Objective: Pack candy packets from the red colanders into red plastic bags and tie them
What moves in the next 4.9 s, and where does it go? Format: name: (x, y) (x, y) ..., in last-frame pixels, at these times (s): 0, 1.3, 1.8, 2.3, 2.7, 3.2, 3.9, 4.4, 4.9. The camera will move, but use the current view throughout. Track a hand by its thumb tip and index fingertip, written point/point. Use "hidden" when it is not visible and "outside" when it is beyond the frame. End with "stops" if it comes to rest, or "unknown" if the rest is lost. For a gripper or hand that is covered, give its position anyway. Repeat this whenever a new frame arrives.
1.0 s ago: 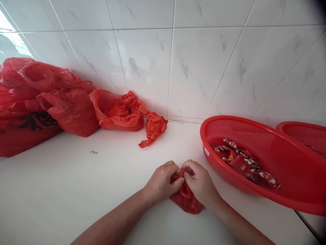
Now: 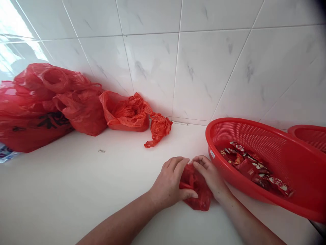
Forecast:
thin red plastic bag: hidden hidden hidden hidden hidden hidden (171, 129) (175, 137) (171, 157)
crumpled bundle of red plastic bags: (159, 129) (159, 129) (159, 129) (159, 129) (157, 123) (158, 125) (159, 130) (153, 129) (150, 124)
right hand: (194, 162)/(194, 163) (194, 163)/(192, 164) (192, 167)/(191, 169) (190, 168)/(189, 171) (190, 167)/(188, 168) (177, 154)/(175, 146) (182, 139)/(180, 137) (187, 141)/(185, 137) (190, 157)/(189, 160)

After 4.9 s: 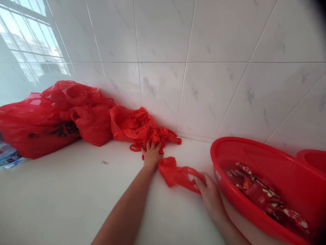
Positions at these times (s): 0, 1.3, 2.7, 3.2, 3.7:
thin red plastic bag: (176, 174) (185, 184) (179, 193) (192, 228) (195, 236)
left hand: (159, 153)/(161, 142) (157, 159)/(157, 160) outside unknown
right hand: (195, 176)/(194, 179) (229, 211)/(229, 195) (189, 212)/(185, 196) outside/(202, 227) (217, 237)/(190, 217)

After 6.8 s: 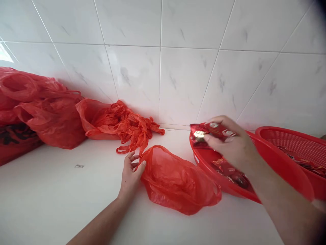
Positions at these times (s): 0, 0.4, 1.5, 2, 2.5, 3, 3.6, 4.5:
thin red plastic bag: (177, 181) (171, 191) (173, 181) (179, 181) (178, 179) (179, 180) (180, 180) (169, 181)
handful of red candy packets: (210, 133) (165, 165) stops
dark red square candy packet: (228, 169) (228, 169) (228, 169) (231, 171) (235, 172) (238, 174) (235, 176) (165, 176)
left hand: (144, 160)/(136, 152) (147, 160)/(141, 153) (168, 193)/(169, 176) (165, 183)/(164, 167) (167, 193)/(161, 183) (168, 196)/(162, 187) (169, 201)/(163, 191) (165, 202)/(160, 190)
right hand: (207, 136)/(206, 129) (171, 168)/(166, 168) (185, 194)/(180, 199) (209, 168)/(201, 164) (233, 163)/(235, 162) (251, 175)/(248, 174) (245, 183)/(245, 177) (174, 177)/(168, 171)

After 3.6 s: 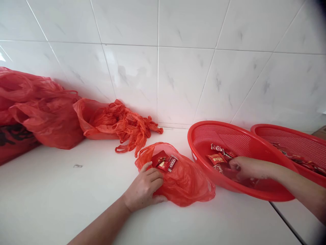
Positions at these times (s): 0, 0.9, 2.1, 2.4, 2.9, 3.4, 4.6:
thin red plastic bag: (178, 177) (167, 179) (168, 178) (169, 175) (171, 177) (168, 182) (173, 180)
red colander with candy: (242, 160) (242, 160) (241, 159) (236, 152) (233, 147) stops
handful of red candy packets: (165, 162) (165, 162) (165, 162) (165, 162) (165, 162) (158, 169) (162, 172)
dark red square candy packet: (231, 172) (163, 173) (165, 178) (165, 178) (165, 178) (165, 185) hidden
left hand: (168, 197)/(162, 188) (164, 198)/(159, 187) (142, 161)/(139, 155) (143, 161)/(140, 155) (143, 160)/(140, 155) (139, 156)/(136, 150) (139, 200)/(148, 164)
right hand: (240, 178)/(240, 173) (172, 174)/(167, 169) (210, 189)/(197, 180) (209, 183)/(198, 175) (212, 185)/(202, 181) (212, 186)/(206, 173) (201, 193)/(204, 166)

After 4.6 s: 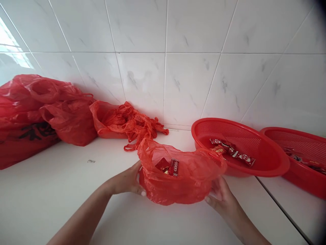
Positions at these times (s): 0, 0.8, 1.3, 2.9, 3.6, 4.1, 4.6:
thin red plastic bag: (178, 177) (179, 158) (180, 166) (172, 165) (175, 165) (178, 164) (179, 168)
left hand: (147, 193)/(155, 161) (153, 150)/(151, 150) (154, 154)/(153, 154) (155, 165)/(154, 151) (156, 165)/(158, 156) (161, 152)/(161, 151) (155, 157)/(159, 156)
right hand: (206, 191)/(209, 167) (201, 153)/(200, 146) (204, 156)/(199, 147) (179, 164)/(179, 158) (185, 161)/(187, 158) (189, 158)/(188, 151) (194, 158)/(189, 154)

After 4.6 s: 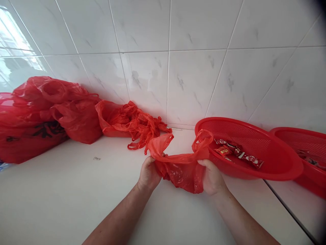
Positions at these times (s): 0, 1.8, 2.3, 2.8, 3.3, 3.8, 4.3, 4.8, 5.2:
thin red plastic bag: (182, 167) (187, 181) (188, 184) (189, 188) (189, 186) (185, 181) (185, 174) (173, 165) (173, 168)
left hand: (158, 156)/(162, 155) (182, 151)/(187, 137) (176, 165)/(175, 140) (169, 157)/(176, 167) (173, 157)/(177, 162) (173, 154)/(179, 152) (174, 156)/(180, 151) (151, 150)/(155, 149) (172, 181)/(168, 150)
right hand: (197, 159)/(192, 154) (185, 172)/(181, 147) (182, 163)/(185, 168) (194, 157)/(185, 173) (205, 149)/(187, 161) (184, 165)/(181, 156) (194, 155)/(187, 148) (198, 156)/(195, 156) (179, 177)/(186, 151)

